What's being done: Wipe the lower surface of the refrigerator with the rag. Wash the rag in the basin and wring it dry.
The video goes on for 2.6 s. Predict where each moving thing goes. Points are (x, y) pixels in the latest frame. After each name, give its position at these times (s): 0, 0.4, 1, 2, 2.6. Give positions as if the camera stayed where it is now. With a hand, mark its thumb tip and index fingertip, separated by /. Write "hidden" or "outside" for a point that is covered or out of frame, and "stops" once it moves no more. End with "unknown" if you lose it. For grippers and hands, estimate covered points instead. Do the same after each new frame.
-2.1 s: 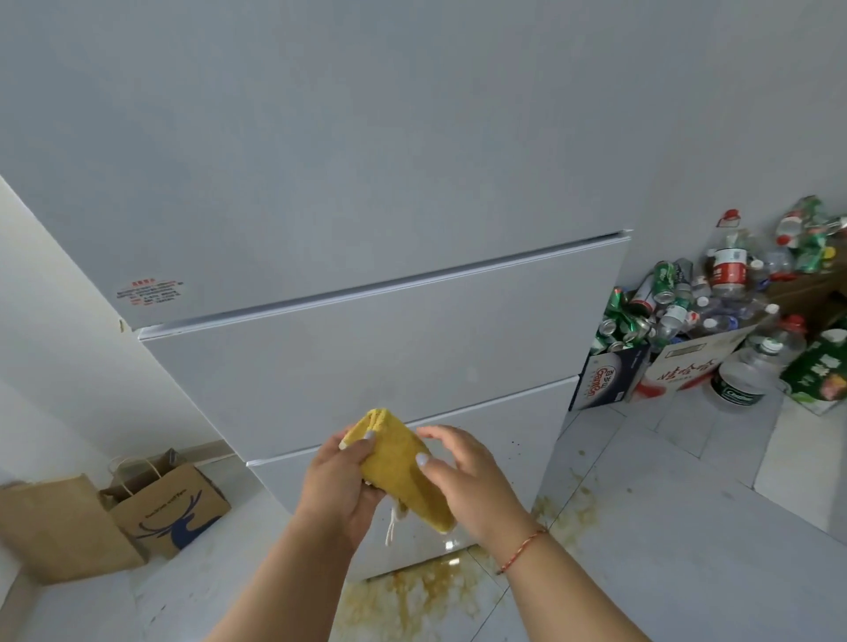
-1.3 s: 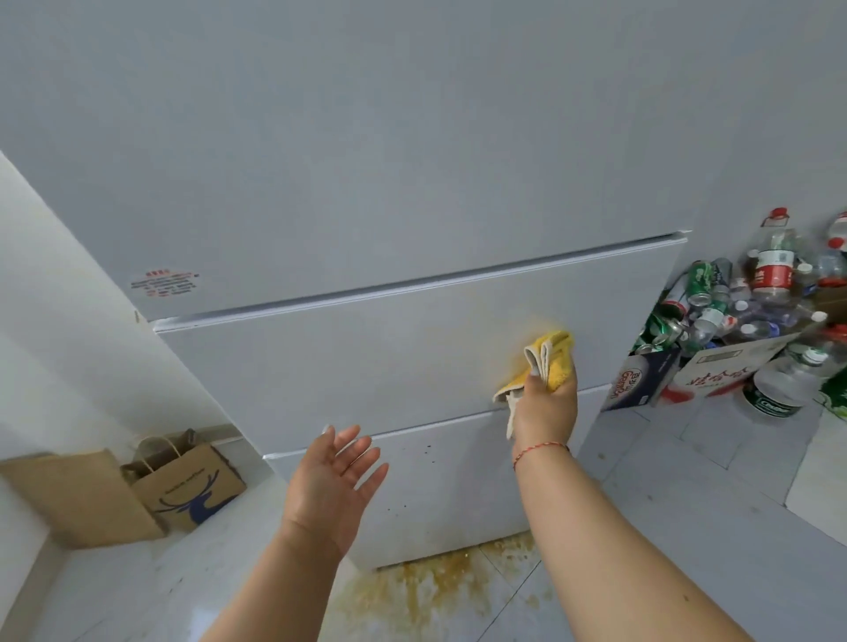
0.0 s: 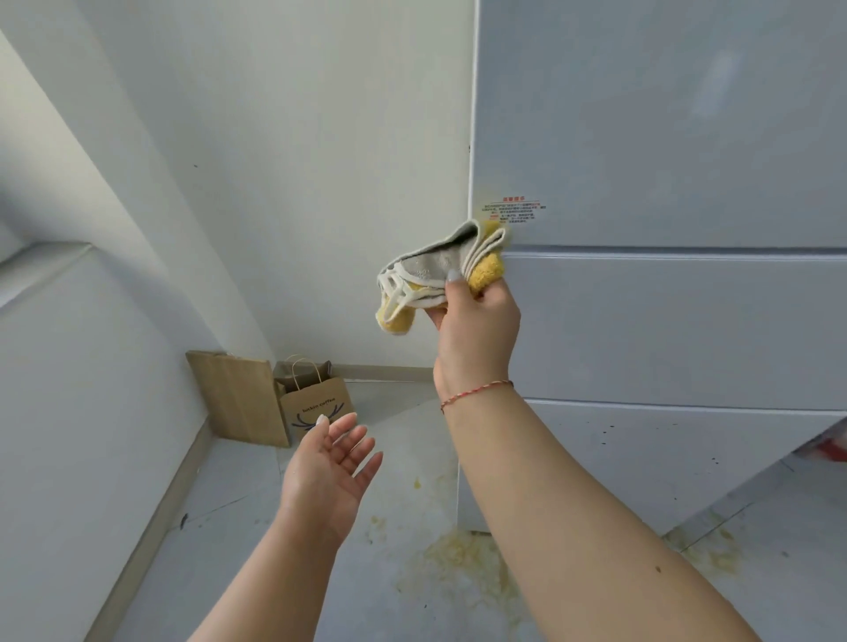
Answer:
yellow rag: (439, 271) (404, 401) (232, 602) outside outside
left hand: (329, 417)/(360, 417) (319, 422)/(329, 415) (187, 587)/(216, 584) unknown
right hand: (446, 274)/(440, 272) (440, 357)/(418, 360) (232, 527)/(204, 543) outside outside

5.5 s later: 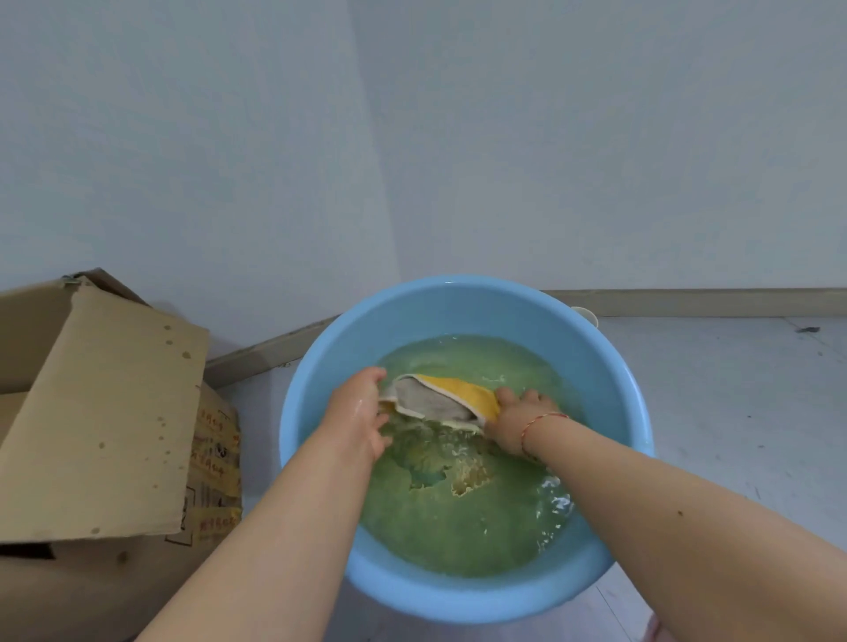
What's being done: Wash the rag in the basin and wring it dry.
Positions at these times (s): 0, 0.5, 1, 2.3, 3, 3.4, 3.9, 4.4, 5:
yellow rag: (443, 400) (363, 413) (432, 403) (446, 359) (456, 415) (442, 409) (426, 387) (430, 397) (433, 363)
left hand: (389, 376)/(391, 377) (378, 378)/(408, 376) (395, 348)/(407, 358) (419, 341)/(427, 311) (429, 445)/(423, 436) (455, 404)/(453, 436) (396, 290)/(442, 296) (434, 316)/(426, 342) (404, 293)/(413, 314)
right hand: (487, 417)/(500, 396) (317, 427)/(370, 429) (464, 365)/(503, 375) (423, 371)/(429, 373) (476, 416)/(461, 400) (460, 406)/(447, 371) unknown

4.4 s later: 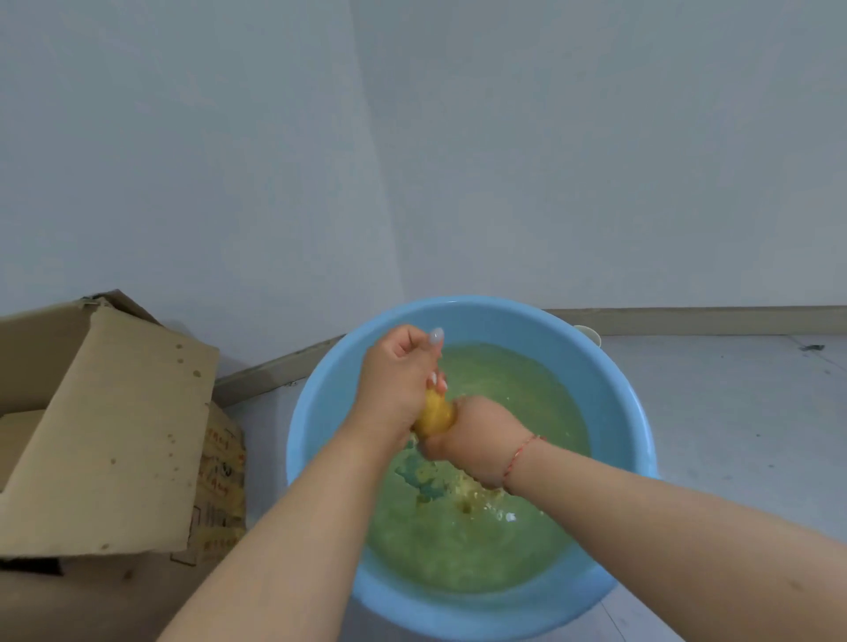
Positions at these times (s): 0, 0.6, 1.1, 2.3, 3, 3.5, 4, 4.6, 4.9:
yellow rag: (434, 413) (437, 380) (431, 355) hidden (462, 320) (466, 291) (595, 7) hidden hidden
left hand: (438, 334)/(430, 359) (409, 313)/(418, 333) (377, 265)/(435, 259) (457, 378)/(458, 378) (436, 281)/(448, 293) (466, 254)/(468, 241) outside/(572, 44) unknown
right hand: (426, 449)/(445, 451) (417, 396)/(431, 395) unknown

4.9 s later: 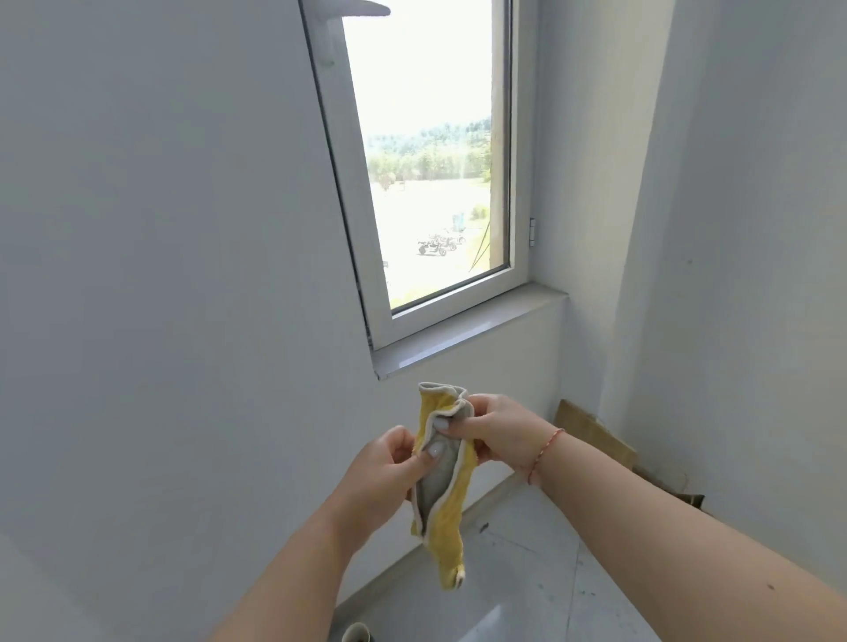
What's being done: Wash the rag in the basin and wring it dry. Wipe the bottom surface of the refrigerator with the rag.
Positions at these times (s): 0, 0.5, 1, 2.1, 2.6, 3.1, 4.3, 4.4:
yellow rag: (442, 477) (535, 486) (596, 524) outside outside outside hidden hidden
left hand: (449, 443)/(425, 462) (517, 420)/(515, 426) (571, 419)/(577, 443) (778, 564)/(797, 583) outside outside outside outside
right hand: (433, 426)/(437, 427) (527, 423)/(522, 405) (668, 452)/(662, 453) outside outside outside unknown

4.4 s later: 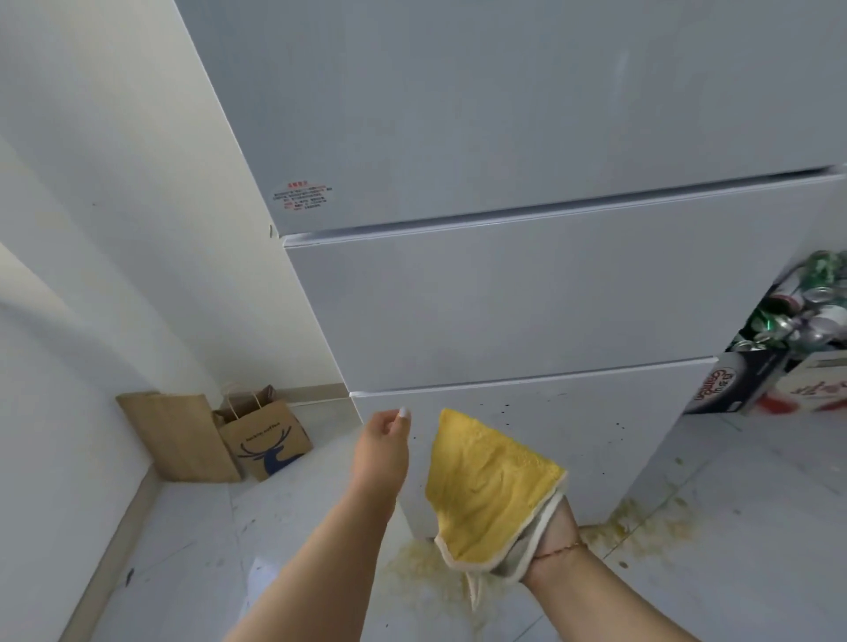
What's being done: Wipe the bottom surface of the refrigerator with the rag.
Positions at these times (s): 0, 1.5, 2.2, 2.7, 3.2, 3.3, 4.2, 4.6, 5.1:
yellow rag: (490, 492) (695, 444) (631, 390) (409, 444) (609, 419) (632, 451) (633, 438) (666, 416) (630, 399)
bottom refrigerator door: (536, 443) (513, 461) (520, 493) (542, 473) (517, 478) (512, 474) (510, 459) (512, 475) (512, 475)
left hand: (405, 410)/(406, 415) (360, 406)/(358, 404) (355, 468)/(372, 482) (354, 466)/(372, 483) (346, 438)/(354, 444) (343, 428)/(353, 433) (357, 402)/(352, 398) (388, 438)/(371, 404) (406, 457)/(408, 428)
right hand: (513, 472)/(497, 465) (813, 406)/(693, 389) (583, 399)/(604, 375) (377, 488)/(368, 449) (602, 423)/(595, 418) (647, 417)/(626, 443) (674, 423)/(643, 413) (689, 405)/(667, 386) (613, 389)/(657, 373)

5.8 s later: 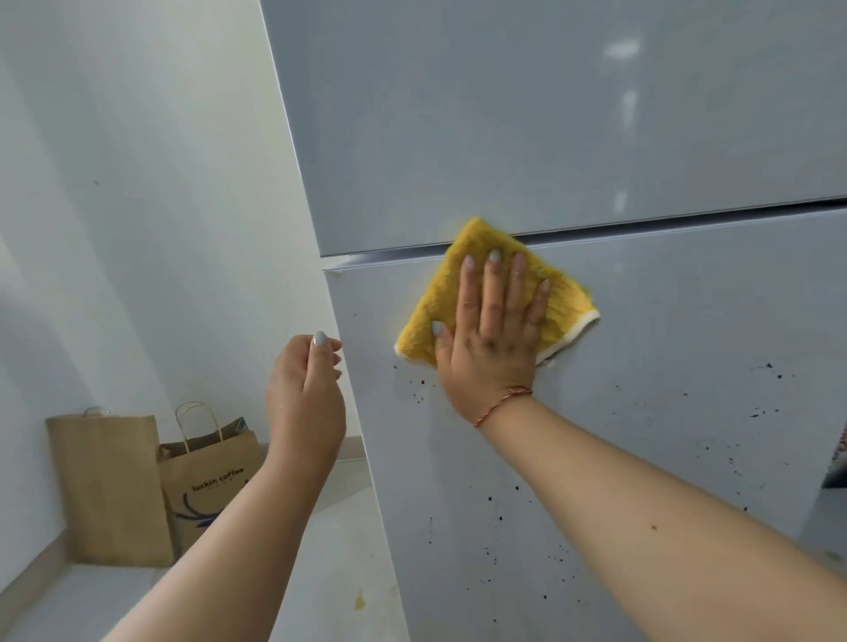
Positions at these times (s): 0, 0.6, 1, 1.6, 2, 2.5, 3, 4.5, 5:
yellow rag: (492, 298) (399, 350) (515, 330) outside (726, 350) (680, 379) (665, 404) (710, 425) (764, 463)
left hand: (314, 337)/(340, 345) (306, 329)/(319, 336) (448, 322)/(434, 282) (506, 331)/(505, 281) (513, 328)/(510, 278) (524, 327)/(514, 277) (470, 476)/(466, 501) (516, 549)/(527, 598) (503, 509)/(499, 532)
right hand: (439, 311)/(478, 257) (395, 381)/(349, 351) (492, 364)/(461, 322) (791, 304)/outside (692, 329)/(753, 310) (656, 408)/(640, 360) (625, 381)/(683, 361) (675, 446)/(658, 413) (752, 438)/(817, 438)

